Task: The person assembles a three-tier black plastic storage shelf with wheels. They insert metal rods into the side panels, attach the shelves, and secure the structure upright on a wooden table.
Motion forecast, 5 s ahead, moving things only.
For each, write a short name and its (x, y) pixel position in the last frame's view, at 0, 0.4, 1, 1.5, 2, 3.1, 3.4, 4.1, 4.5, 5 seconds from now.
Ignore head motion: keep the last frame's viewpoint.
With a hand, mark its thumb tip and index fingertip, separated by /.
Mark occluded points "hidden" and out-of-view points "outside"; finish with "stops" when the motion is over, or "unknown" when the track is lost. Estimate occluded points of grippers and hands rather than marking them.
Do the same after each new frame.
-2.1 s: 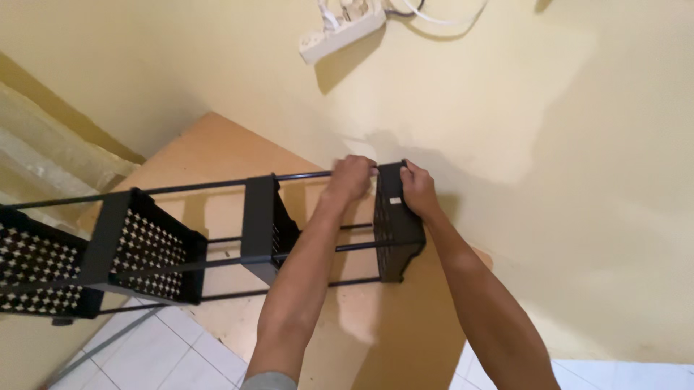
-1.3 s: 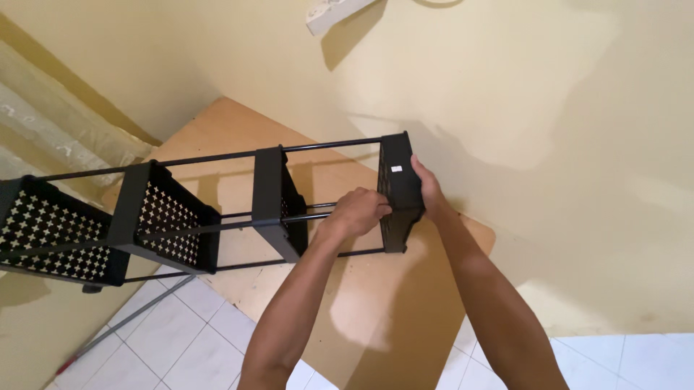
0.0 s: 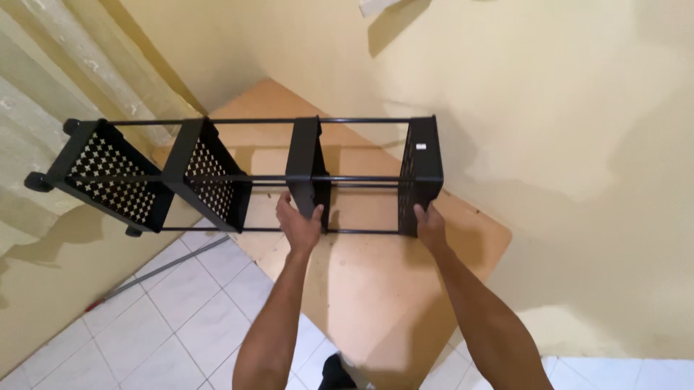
black wheeled storage shelf: (255, 177) (256, 175) (277, 185) (283, 185) (288, 184) (272, 176) (265, 185) (264, 177) stops
left hand: (318, 206)/(286, 191) (317, 202)/(291, 184) (334, 181)/(311, 147) (345, 180)/(330, 152) (349, 179)/(336, 163) (319, 227)/(314, 194) (375, 244)/(379, 236) (390, 236)/(391, 236) (391, 239)/(392, 235) (312, 226)/(295, 225)
right hand: (415, 205)/(419, 200) (422, 206)/(428, 197) (444, 194)/(449, 199) (440, 203)/(444, 210) (431, 224)/(436, 223) (417, 232)/(429, 219) (420, 224)/(419, 224) (415, 219)/(415, 231) (415, 219)/(416, 229) (403, 248)/(416, 242)

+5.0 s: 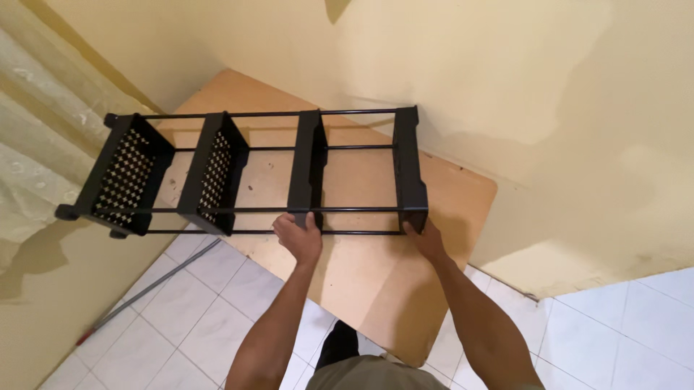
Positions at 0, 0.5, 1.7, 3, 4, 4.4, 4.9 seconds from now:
left hand: (314, 214)/(297, 215) (315, 227)/(282, 209) (320, 142)/(301, 125) (385, 143)/(385, 134) (418, 133)/(417, 130) (407, 143)/(399, 150) (408, 145)/(396, 151)
right hand: (406, 220)/(416, 212) (406, 219)/(411, 211) (426, 114)/(428, 130) (431, 111)/(427, 119) (428, 109)/(427, 113) (433, 116)/(424, 117) (431, 117)/(425, 118)

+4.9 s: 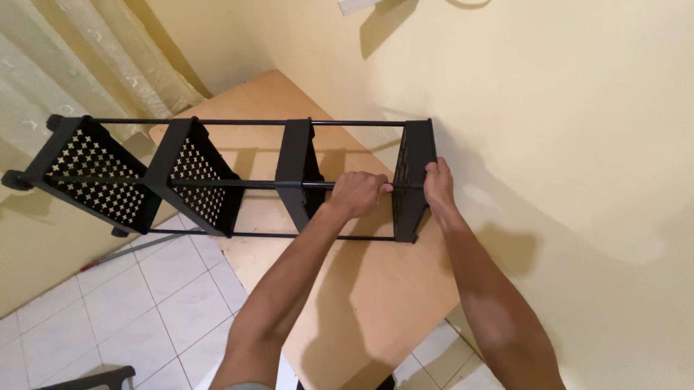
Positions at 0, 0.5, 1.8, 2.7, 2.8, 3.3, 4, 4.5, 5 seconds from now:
black wheeled storage shelf: (244, 180) (245, 183) (232, 177) (240, 165) (237, 165) (197, 113) (88, 7) outside outside
left hand: (391, 189)/(380, 191) (343, 203)/(329, 160) (239, 189)/(233, 178) (228, 164)/(223, 168) (220, 158)/(218, 166) (138, 99)/(152, 112) outside/(7, 3) outside outside
right hand: (433, 167)/(429, 166) (434, 176)/(432, 173) (281, 233)/(281, 238) (276, 212)/(270, 216) (279, 213)/(271, 216) (261, 176)/(269, 171) (200, 66)/(206, 56) outside outside

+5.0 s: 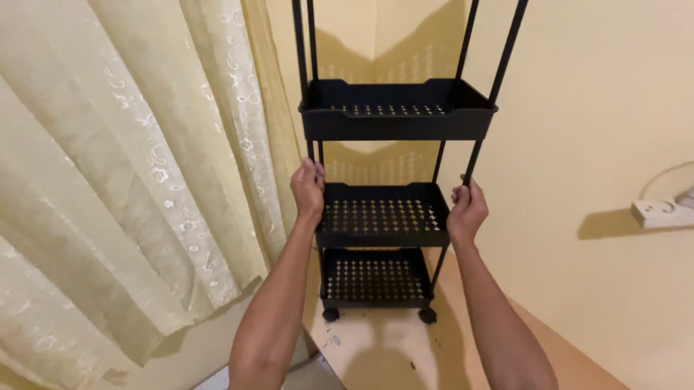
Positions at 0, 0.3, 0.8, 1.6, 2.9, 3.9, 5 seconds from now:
black wheeled storage shelf: (387, 173) (393, 163) (397, 155) (394, 145) (399, 102) (398, 130) (399, 149)
left hand: (305, 155)/(318, 177) (313, 157)/(324, 177) (322, 168)/(328, 169) (327, 183)/(320, 164) (336, 20)/(336, 29) (330, 47)/(326, 53) (325, 189)/(327, 173)
right hand: (465, 185)/(463, 176) (475, 174)/(471, 165) (465, 184)/(461, 179) (455, 188)/(452, 191) (488, 48)/(485, 57) (496, 78)/(496, 65) (468, 179)/(461, 177)

